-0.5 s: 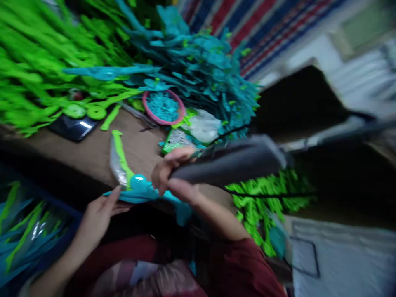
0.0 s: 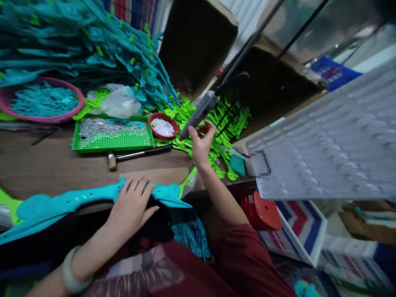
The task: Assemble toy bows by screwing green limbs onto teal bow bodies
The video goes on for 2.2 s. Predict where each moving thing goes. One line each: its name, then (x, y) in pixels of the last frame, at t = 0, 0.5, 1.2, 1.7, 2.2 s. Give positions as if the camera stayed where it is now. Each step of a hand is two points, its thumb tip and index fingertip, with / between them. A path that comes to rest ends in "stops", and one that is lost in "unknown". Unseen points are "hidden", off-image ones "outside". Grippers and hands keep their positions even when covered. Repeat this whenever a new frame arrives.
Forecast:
teal toy bow with green limbs: (96, 196) (104, 189) (102, 190) (98, 193) (100, 195)
gray electric screwdriver: (200, 113) (171, 97) stops
small black-handled hammer: (129, 157) (135, 155) (222, 163) (214, 172) (190, 193)
left hand: (156, 202)/(154, 184) (150, 190)/(139, 175) (144, 190)/(134, 180) (147, 191)/(135, 183) (146, 192)/(137, 184)
right hand: (192, 131)/(203, 126) (148, 150)/(154, 147) (223, 177)/(218, 163) (214, 188)/(212, 172) (199, 215)/(194, 198)

